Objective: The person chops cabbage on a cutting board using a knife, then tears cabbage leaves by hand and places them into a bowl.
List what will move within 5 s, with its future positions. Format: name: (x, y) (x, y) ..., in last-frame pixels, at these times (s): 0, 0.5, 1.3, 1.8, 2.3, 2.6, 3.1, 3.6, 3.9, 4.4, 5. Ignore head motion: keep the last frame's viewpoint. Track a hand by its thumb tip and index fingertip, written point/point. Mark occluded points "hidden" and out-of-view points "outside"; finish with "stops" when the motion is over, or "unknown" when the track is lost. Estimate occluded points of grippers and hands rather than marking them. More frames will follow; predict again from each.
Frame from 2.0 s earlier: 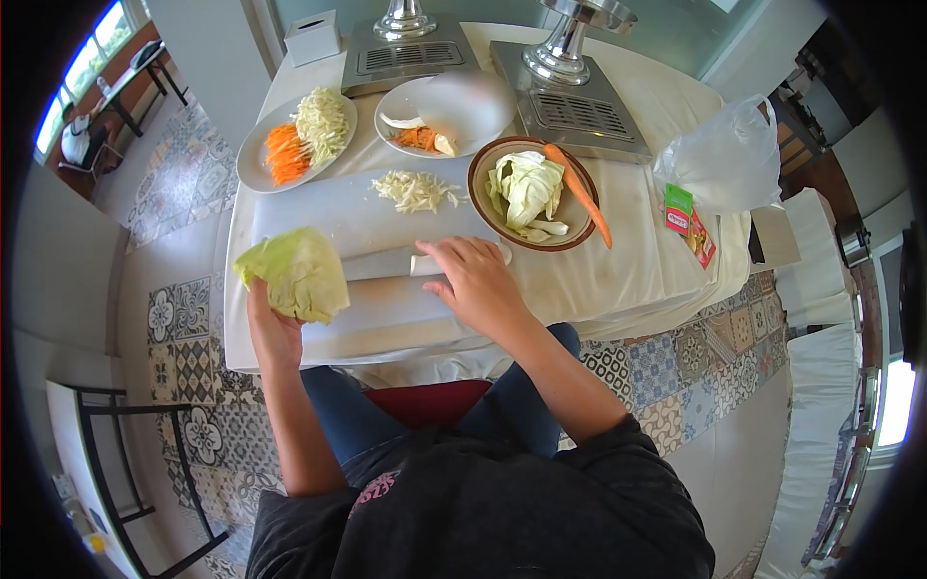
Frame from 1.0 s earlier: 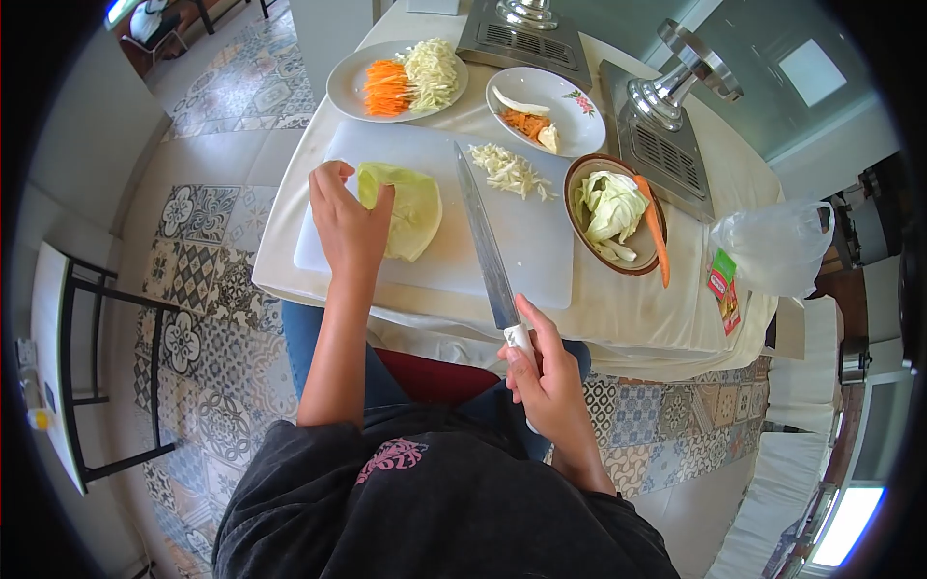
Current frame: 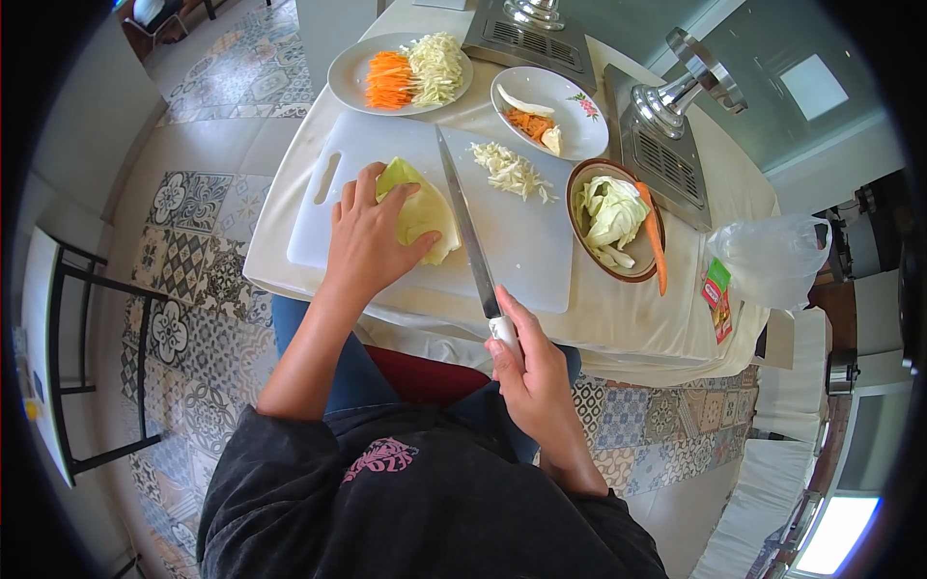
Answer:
white-handled kitchen knife: (484, 282) (466, 280) (460, 278) (457, 287) (442, 239) (444, 256) (457, 283) (453, 267) (466, 296) (519, 270) (496, 214)
large green cabbage leaf: (416, 213) (413, 214) (414, 215) (416, 215) (414, 215) (415, 215) (419, 217) (418, 217) (412, 211) (399, 204) (392, 203)
left hand: (426, 238)/(413, 188) (429, 242)/(417, 184) (429, 241)/(420, 188) (430, 243)/(419, 190) (425, 239)/(419, 188) (426, 241)/(420, 190) (429, 242)/(417, 191) (431, 241)/(417, 190) (424, 234)/(409, 182) (394, 215)/(395, 161) (362, 192)/(366, 138)
right hand: (495, 347)/(500, 296) (476, 341)/(482, 287) (465, 344)/(478, 283) (469, 369)/(478, 305) (454, 322)/(461, 252) (457, 340)/(463, 270) (468, 337)/(498, 300) (463, 318)/(479, 303) (475, 350)/(495, 347) (520, 316)/(534, 313) (503, 250)/(515, 225)

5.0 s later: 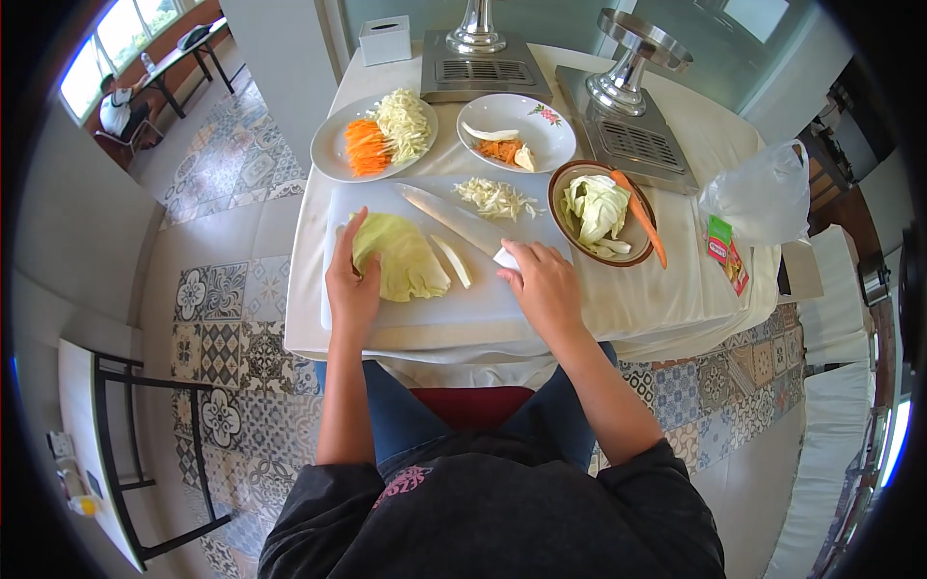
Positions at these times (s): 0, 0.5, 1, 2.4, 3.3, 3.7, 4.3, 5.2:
large green cabbage leaf: (398, 258) (396, 259) (409, 262) (470, 249) (561, 173) (573, 184) (581, 191) (595, 185)
pale cabbage rib strip: (453, 259) (449, 258) (496, 226) (576, 234) (576, 234) (576, 234) hidden hidden
pale crinkled cabbage leaf: (598, 206) (598, 206) (598, 206) (598, 206) (622, 173) (640, 175) (612, 226) (623, 185)
small cabbage heart chunk: hidden hidden hidden hidden (611, 231) (611, 231) (590, 237) (551, 250)
left hand: (370, 254)/(360, 209) (372, 261)/(347, 211) (374, 266)/(381, 235) (426, 215)/(443, 210) (550, 132)/(539, 139) (565, 145)/(552, 148) (573, 177)/(565, 135) (566, 273)/(554, 223)
right hand: (505, 272)/(509, 247) (457, 276)/(458, 244) (505, 248)/(511, 226) (485, 261)/(498, 231) (639, 174)/(634, 168) (668, 158)/(643, 169) (608, 225)/(611, 201) (569, 275)/(581, 224)

